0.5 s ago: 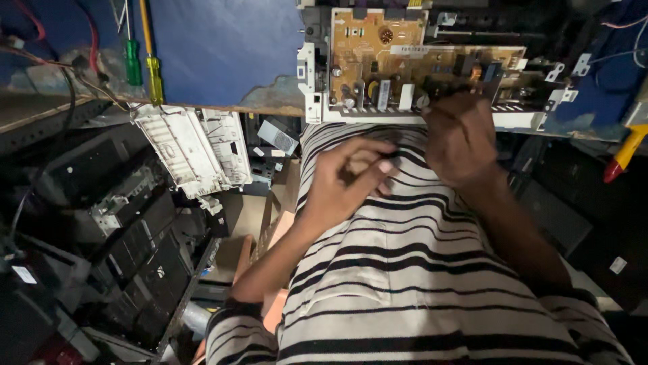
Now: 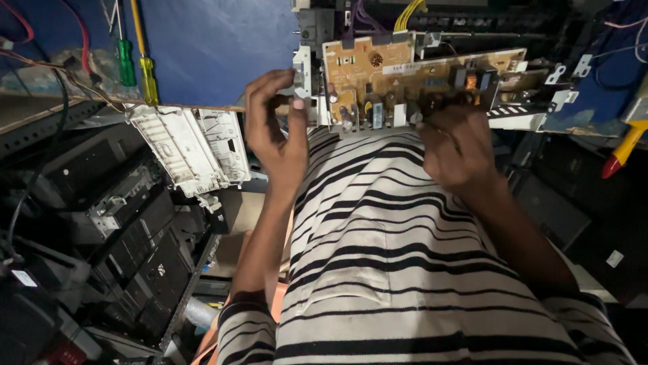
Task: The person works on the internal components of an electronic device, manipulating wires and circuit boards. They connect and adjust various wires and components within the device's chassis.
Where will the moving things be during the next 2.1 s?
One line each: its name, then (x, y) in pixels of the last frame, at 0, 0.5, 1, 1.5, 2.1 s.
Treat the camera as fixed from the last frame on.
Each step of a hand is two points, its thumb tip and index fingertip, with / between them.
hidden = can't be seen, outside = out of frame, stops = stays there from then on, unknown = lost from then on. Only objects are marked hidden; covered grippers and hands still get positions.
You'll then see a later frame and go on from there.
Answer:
tan circuit board: (417, 83) (416, 80) (415, 72) (416, 67) (457, 49)
right hand: (430, 134)/(428, 129) (426, 130)/(427, 131) (421, 124)/(422, 125) (426, 111)/(421, 124) (468, 99)/(459, 106)

